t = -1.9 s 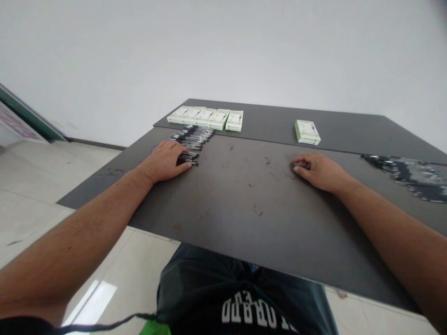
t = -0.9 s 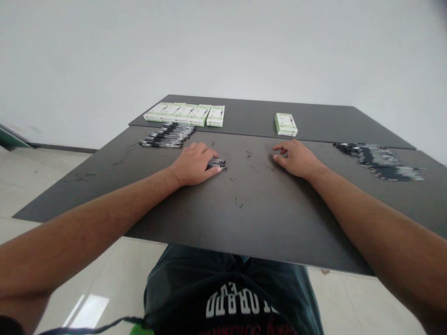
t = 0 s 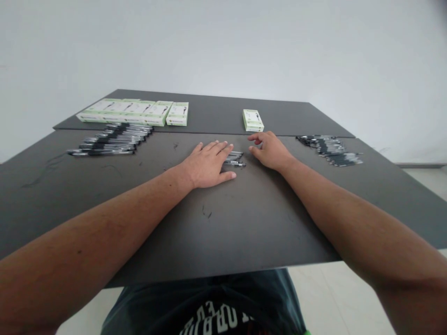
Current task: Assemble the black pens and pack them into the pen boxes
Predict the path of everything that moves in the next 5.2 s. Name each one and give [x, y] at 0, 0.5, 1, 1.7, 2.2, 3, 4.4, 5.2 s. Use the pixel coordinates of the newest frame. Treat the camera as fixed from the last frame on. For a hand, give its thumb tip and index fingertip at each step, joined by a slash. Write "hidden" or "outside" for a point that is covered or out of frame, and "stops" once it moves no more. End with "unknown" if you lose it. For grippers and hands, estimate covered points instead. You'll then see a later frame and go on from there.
green and white pen box: [178, 114] [178, 114] [178, 114] [178, 114] [178, 114] [179, 111] [228, 146] [186, 133]
left hand: [235, 174]/[233, 147] [230, 166]/[228, 142] [227, 168]/[227, 166] [226, 167]/[227, 163] [227, 167]/[228, 159] [187, 123]/[183, 113] [205, 153]/[217, 151] [187, 133]/[184, 127]
right hand: [250, 148]/[247, 140] [250, 149]/[247, 140] [250, 149]/[247, 140] [250, 149]/[247, 140] [250, 150]/[247, 140] [248, 149]/[246, 140] [242, 136]/[241, 139] [240, 162]/[236, 160]

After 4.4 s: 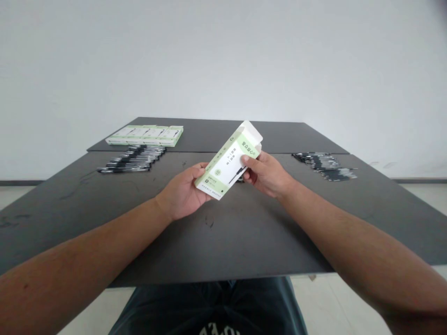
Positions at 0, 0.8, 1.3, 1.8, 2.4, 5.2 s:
green and white pen box: [228, 164] [190, 156] [191, 157] [212, 174] [212, 181] [217, 177]
black gel pen: [224, 181] [224, 181] [226, 186] [259, 141] [221, 120] hidden
left hand: [209, 169]/[219, 168] [195, 155]/[193, 149] [196, 157]/[194, 150] [219, 178]/[215, 168] [222, 187]/[220, 179] [219, 185]/[218, 174]
right hand: [239, 156]/[239, 157] [241, 177]/[237, 175] [241, 186]/[239, 184] [258, 155]/[261, 157] [226, 153]/[230, 151] [239, 148]/[240, 150]

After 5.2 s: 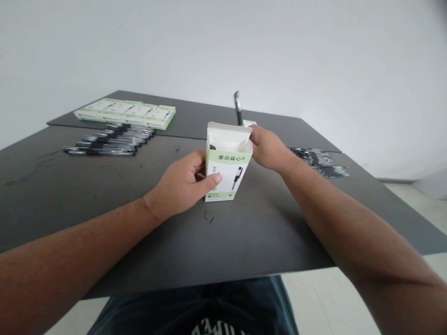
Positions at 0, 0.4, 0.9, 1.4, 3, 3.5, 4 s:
black gel pen: [240, 120] [309, 49] [263, 74] [247, 87] hidden hidden hidden
right hand: [243, 137]/[244, 140] [269, 93]/[277, 105] [232, 122]/[242, 130] [231, 140]/[236, 138] unknown

